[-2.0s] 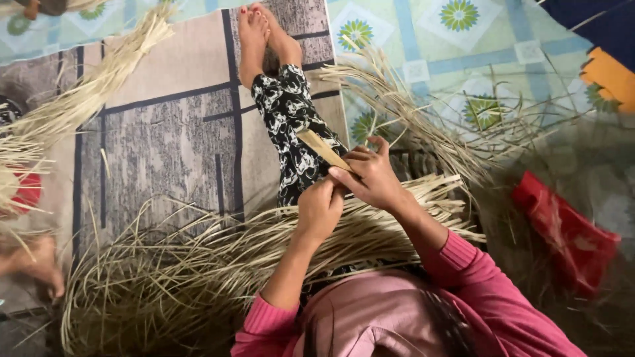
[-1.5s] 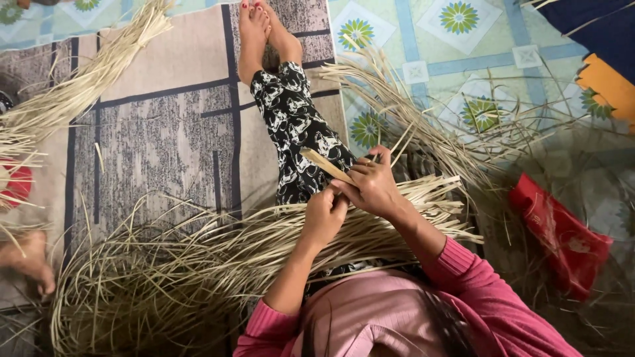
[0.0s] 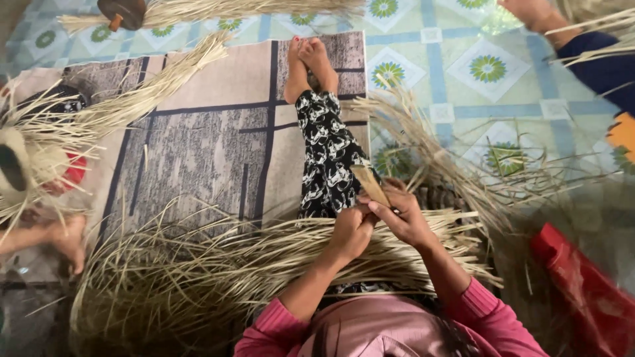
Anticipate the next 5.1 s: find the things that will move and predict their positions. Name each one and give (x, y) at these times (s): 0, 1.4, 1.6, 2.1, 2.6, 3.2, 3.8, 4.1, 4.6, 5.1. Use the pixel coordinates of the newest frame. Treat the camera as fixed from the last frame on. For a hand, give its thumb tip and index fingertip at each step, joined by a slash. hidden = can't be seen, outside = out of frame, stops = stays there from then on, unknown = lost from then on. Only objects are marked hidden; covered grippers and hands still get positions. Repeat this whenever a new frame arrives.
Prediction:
flat bamboo scraper stick: (372, 188) (472, 108) (479, 120) (362, 185) (465, 113) (372, 181) (378, 176) (404, 158) (445, 132) (377, 153)
small bunch of pale straw strips: (382, 205) (412, 197) (415, 187) (404, 182) (391, 208) (412, 189) (418, 195) (456, 165) (388, 186) (389, 192)
left hand: (377, 208)/(379, 222) (359, 249)/(362, 258) (365, 227)/(370, 239) (372, 219)/(381, 217) (324, 266)/(333, 268) (372, 223)/(376, 220) (381, 228)/(384, 230) (368, 218)/(371, 218) (369, 198)/(369, 199) (372, 195)/(374, 200)
right hand: (369, 204)/(367, 206) (465, 118)/(475, 135) (473, 128)/(483, 136) (368, 199)/(377, 199) (452, 120)/(460, 112) (374, 192)/(383, 198) (384, 168)/(373, 163) (588, 89)/(592, 102) (436, 142)/(413, 160) (378, 171)/(392, 184)

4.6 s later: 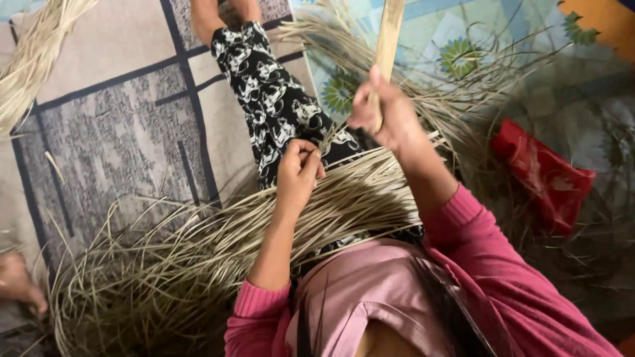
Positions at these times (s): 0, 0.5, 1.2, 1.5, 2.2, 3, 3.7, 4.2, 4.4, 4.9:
flat bamboo scraper stick: (386, 50) (310, 98) (308, 99) (295, 132) (373, 9) (292, 122) (311, 117) (309, 166) (305, 144) (332, 66)
small bunch of pale straw strips: (334, 135) (336, 143) (330, 148) (331, 138) (358, 118) (341, 120) (323, 150) (327, 162) (323, 161) (341, 136)
left hand: (316, 155)/(316, 155) (317, 153)/(322, 157) (330, 162)/(329, 168) (325, 163)/(325, 163) (324, 174)/(327, 183) (320, 164)/(325, 161) (313, 157)/(320, 162) (310, 168)/(322, 172) (319, 177)/(311, 167) (329, 177)/(335, 180)
right hand: (378, 66)/(355, 95) (317, 122)/(338, 131) (316, 119)/(336, 121) (303, 148)/(321, 146) outside/(423, 7) (298, 135)/(312, 136) (333, 116)/(334, 113) (307, 166)/(319, 157) (305, 154)/(323, 151) (337, 74)/(345, 78)

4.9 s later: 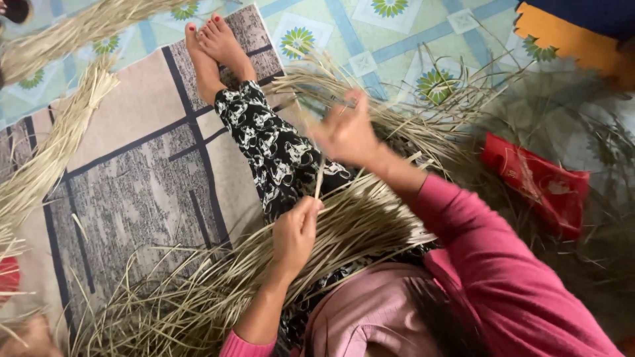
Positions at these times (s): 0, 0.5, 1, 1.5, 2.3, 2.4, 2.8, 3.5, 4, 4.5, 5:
flat bamboo scraper stick: (306, 121) (308, 73) (277, 166) (268, 180) (267, 168) (308, 122) (326, 97) (266, 186) (361, 64) (266, 185) (300, 120)
small bunch of pale straw strips: (320, 177) (290, 170) (284, 185) (290, 199) (295, 201) (302, 185) (321, 189) (307, 181) (333, 175) (317, 187) (308, 199)
left hand: (315, 213)/(322, 215) (286, 190)/(298, 199) (281, 184)/(294, 199) (294, 206)/(299, 211) (296, 216)/(300, 219) (294, 220)/(303, 225) (289, 218)/(298, 230) (290, 223)/(300, 224) (299, 253)/(308, 259) (298, 217)/(310, 223) (293, 245)/(304, 252)
right hand: (309, 127)/(319, 129) (308, 102)/(318, 100) (281, 179)/(298, 176) (274, 192)/(293, 186) (277, 176)/(285, 170) (300, 122)/(317, 121) (347, 121)/(345, 126) (266, 202)/(286, 197) (353, 74)/(368, 90) (279, 205)/(302, 211) (302, 134)/(304, 133)

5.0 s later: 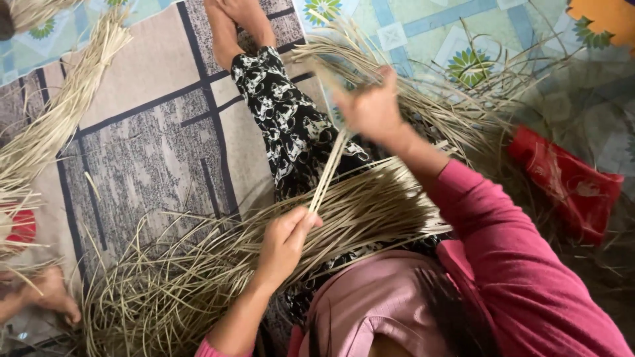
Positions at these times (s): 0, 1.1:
flat bamboo scraper stick: (328, 79) (293, 152)
small bunch of pale straw strips: (330, 169) (257, 219)
left hand: (312, 215)/(322, 223) (303, 211)/(299, 201)
right hand: (329, 96)/(332, 95) (315, 169)/(326, 175)

